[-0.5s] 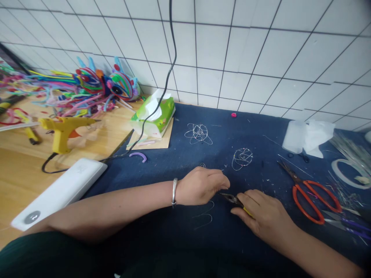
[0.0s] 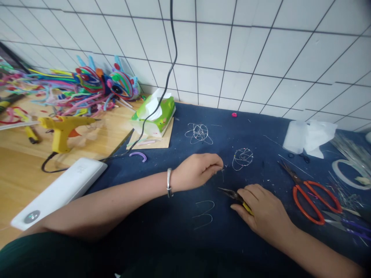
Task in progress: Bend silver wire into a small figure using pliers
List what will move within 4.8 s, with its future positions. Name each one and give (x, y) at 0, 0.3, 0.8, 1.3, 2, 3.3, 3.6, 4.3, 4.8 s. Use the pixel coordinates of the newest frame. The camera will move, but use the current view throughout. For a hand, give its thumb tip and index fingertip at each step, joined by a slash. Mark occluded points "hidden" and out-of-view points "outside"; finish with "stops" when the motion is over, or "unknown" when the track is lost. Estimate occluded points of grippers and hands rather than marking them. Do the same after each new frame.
yellow-handled needle-nose pliers: (237, 197) (238, 196) (239, 194) (243, 189) (238, 195) stops
U-shaped silver wire piece: (222, 173) (203, 172) (203, 169) hidden hidden hidden hidden hidden hidden
U-shaped silver wire piece: (209, 205) (209, 205) (211, 205) (214, 193) (220, 184) (221, 185) hidden hidden hidden
left hand: (218, 166)/(222, 170) (206, 165)/(207, 168) (210, 203)/(210, 199) (216, 186)/(221, 186) (221, 176)/(220, 180) (218, 174)/(221, 181) (218, 178)/(224, 182) (218, 178)/(224, 182) (223, 181)/(227, 183)
right hand: (236, 205)/(238, 196) (239, 202)/(239, 193) (241, 199)/(240, 191) (245, 197)/(243, 188) (249, 199)/(245, 190) (244, 204)/(241, 194) (241, 204)/(240, 196) stops

